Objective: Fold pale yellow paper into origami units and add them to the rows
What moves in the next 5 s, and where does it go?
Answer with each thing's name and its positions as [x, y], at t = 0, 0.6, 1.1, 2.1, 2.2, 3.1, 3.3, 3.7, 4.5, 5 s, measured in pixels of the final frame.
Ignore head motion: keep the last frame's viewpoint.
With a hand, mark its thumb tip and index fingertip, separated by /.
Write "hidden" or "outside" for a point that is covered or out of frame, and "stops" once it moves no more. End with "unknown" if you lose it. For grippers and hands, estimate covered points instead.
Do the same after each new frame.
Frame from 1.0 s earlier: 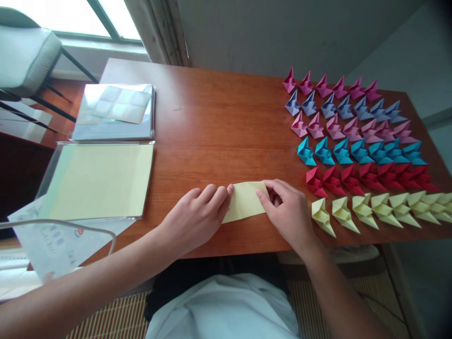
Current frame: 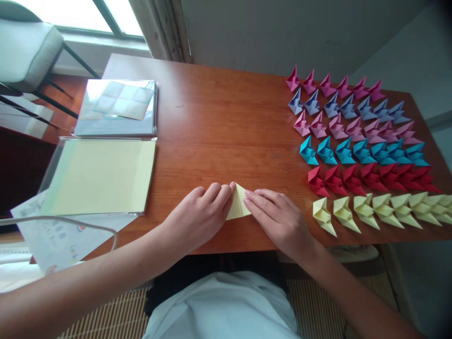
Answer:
pale yellow origami paper: [238, 203] [238, 205] [238, 204] [239, 204] [241, 205] [245, 203] [244, 203] [245, 202] [242, 203] [247, 200]
left hand: [221, 204]/[234, 186] [220, 204]/[234, 187] [221, 203]/[234, 186] [222, 204]/[233, 190] [225, 208]/[237, 196] [234, 224]/[240, 198] [234, 224]/[240, 199] [233, 221]/[240, 200] [233, 222]/[241, 199] [241, 213]/[247, 179]
right hand: [255, 210]/[244, 202] [255, 213]/[243, 207] [254, 213]/[243, 207] [252, 216]/[241, 207] [252, 214]/[241, 207] [240, 181]/[244, 185] [237, 180]/[246, 185] [250, 190]/[264, 194] [261, 205]/[266, 210] [269, 196]/[265, 203]

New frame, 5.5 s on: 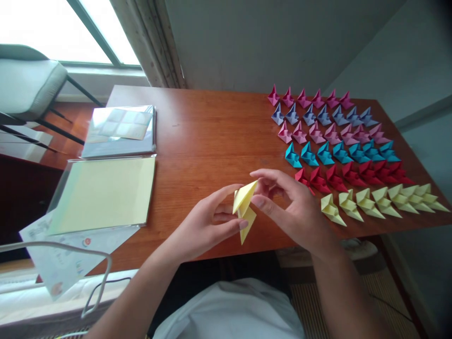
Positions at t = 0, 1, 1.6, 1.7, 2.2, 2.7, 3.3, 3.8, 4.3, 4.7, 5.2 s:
pale yellow origami paper: [245, 207] [244, 202] [242, 213] [241, 212] [241, 217] [242, 215] [242, 219] [243, 227] [246, 225] [239, 214] [228, 196]
left hand: [250, 221]/[250, 188] [247, 215]/[245, 185] [232, 216]/[242, 190] [231, 216]/[243, 189] [234, 203]/[240, 192] [247, 210]/[244, 207] [248, 222]/[243, 225] [249, 220]/[244, 227] [250, 216]/[235, 230] [243, 207]/[237, 216] [228, 191]/[227, 196]
right hand: [252, 197]/[250, 180] [252, 206]/[241, 188] [253, 201]/[241, 196] [255, 203]/[240, 196] [254, 209]/[238, 202] [265, 215]/[248, 203] [244, 202]/[243, 208] [243, 201]/[245, 209] [245, 197]/[247, 205] [249, 191]/[244, 200] [232, 209]/[232, 212]

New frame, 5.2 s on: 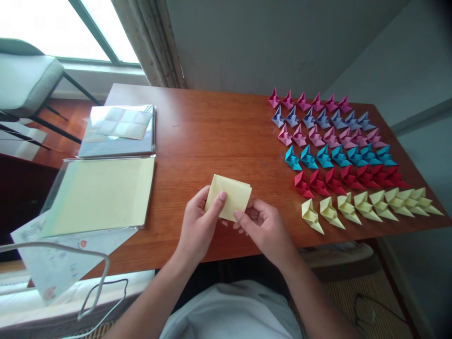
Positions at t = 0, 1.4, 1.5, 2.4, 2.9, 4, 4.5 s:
pale yellow origami paper: [229, 199] [241, 215] [241, 215] [227, 204] [225, 203] [239, 216] [236, 211]
left hand: [229, 193]/[228, 199] [245, 212]/[240, 219] [245, 211]/[239, 218] [223, 190]/[224, 199] [222, 190]/[222, 196] [240, 204]/[228, 219] [237, 200]/[227, 216]
right hand: [233, 212]/[232, 215] [241, 185]/[242, 199] [242, 186]/[243, 202] [235, 209]/[234, 186] [234, 223]/[239, 180] [238, 192]/[238, 201] [243, 197]/[246, 206]

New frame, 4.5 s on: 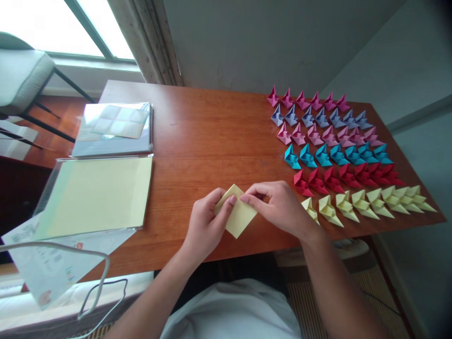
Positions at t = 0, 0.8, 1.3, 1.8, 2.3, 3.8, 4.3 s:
left hand: [237, 199]/[227, 216] [230, 200]/[226, 215] [215, 199]/[219, 189] [226, 212]/[238, 203] [228, 211]/[240, 203] [234, 210]/[240, 207] [234, 208]/[236, 210]
right hand: [242, 196]/[246, 206] [249, 196]/[249, 205] [249, 196]/[245, 196] [252, 193]/[250, 194] [255, 201]/[250, 194] [255, 208]/[246, 206] [253, 206]/[247, 207]

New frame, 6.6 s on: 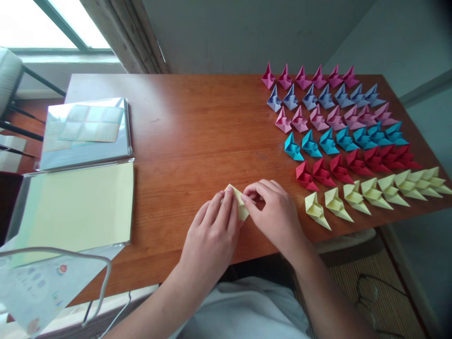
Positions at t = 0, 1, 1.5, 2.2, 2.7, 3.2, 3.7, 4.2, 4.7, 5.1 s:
pale yellow origami paper: [239, 204] [239, 210] [239, 207] [230, 203] [229, 203] [229, 203] [230, 207] [229, 200] [229, 207] [226, 208]
left hand: [234, 221]/[238, 199] [241, 224]/[237, 198] [245, 226]/[233, 196] [259, 244]/[238, 205] [270, 250]/[248, 206] [258, 243]/[241, 205] [218, 244]/[206, 210] [254, 240]/[243, 210] [229, 235]/[226, 211] [208, 238]/[202, 210]
right hand: [246, 194]/[246, 200] [237, 190]/[232, 192] [230, 184]/[234, 190] [232, 185]/[237, 189] [233, 185]/[237, 190] [259, 219]/[244, 205] stops

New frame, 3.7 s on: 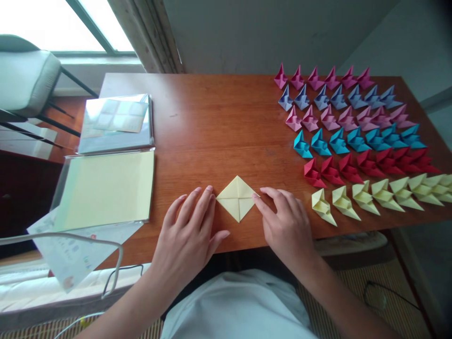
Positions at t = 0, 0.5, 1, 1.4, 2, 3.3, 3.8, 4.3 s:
pale yellow origami paper: [237, 198] [237, 191] [236, 197] [234, 198] [239, 199] [243, 183] [241, 196] [240, 195]
left hand: [225, 229]/[215, 197] [259, 229]/[250, 201] [236, 222]/[234, 200] [216, 223]/[212, 197] [237, 196]/[238, 177] [241, 192]/[235, 188] [222, 202]/[234, 199] [232, 207]/[235, 204]
right hand: [265, 209]/[252, 195] [262, 208]/[251, 195] [263, 210]/[249, 197] [263, 211]/[249, 197] [251, 198]/[253, 188] [256, 200]/[258, 182] [257, 197]/[246, 195] [256, 206]/[247, 205]

